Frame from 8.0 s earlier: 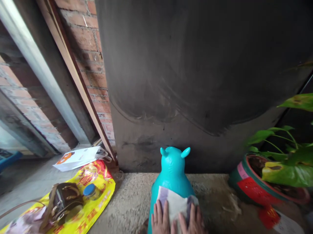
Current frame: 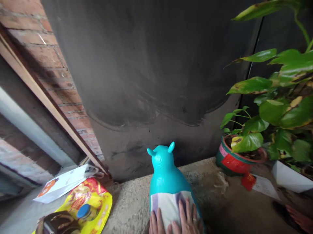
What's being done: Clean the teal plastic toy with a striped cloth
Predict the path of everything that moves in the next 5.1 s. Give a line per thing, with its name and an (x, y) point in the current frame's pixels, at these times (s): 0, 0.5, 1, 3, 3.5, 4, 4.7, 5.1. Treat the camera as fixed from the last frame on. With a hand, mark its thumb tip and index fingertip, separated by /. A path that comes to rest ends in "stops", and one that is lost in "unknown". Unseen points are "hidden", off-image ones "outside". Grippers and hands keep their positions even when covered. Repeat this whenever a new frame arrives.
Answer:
white and purple striped cloth: (171, 209) (166, 193) (161, 168) (170, 196) (167, 173) (166, 169) (176, 214) (179, 214)
left hand: (164, 221)/(156, 207) (162, 204)/(156, 196) (158, 175)/(153, 170) unknown
right hand: (176, 219)/(180, 202) (170, 190)/(174, 177) (158, 167)/(161, 155) (179, 198)/(179, 188) (175, 160)/(173, 155) (174, 160)/(170, 156) (193, 215)/(190, 208) (196, 204)/(193, 204)

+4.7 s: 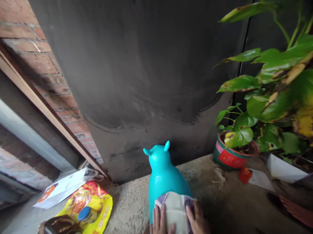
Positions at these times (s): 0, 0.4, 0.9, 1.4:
white and purple striped cloth: (175, 211) (177, 210) (170, 186) (173, 204)
left hand: (166, 220)/(162, 206) (161, 202)/(159, 192) (148, 178)/(149, 176) outside
right hand: (191, 210)/(188, 204) (194, 199)/(191, 200) (190, 166)/(188, 166) (204, 233)/(197, 226)

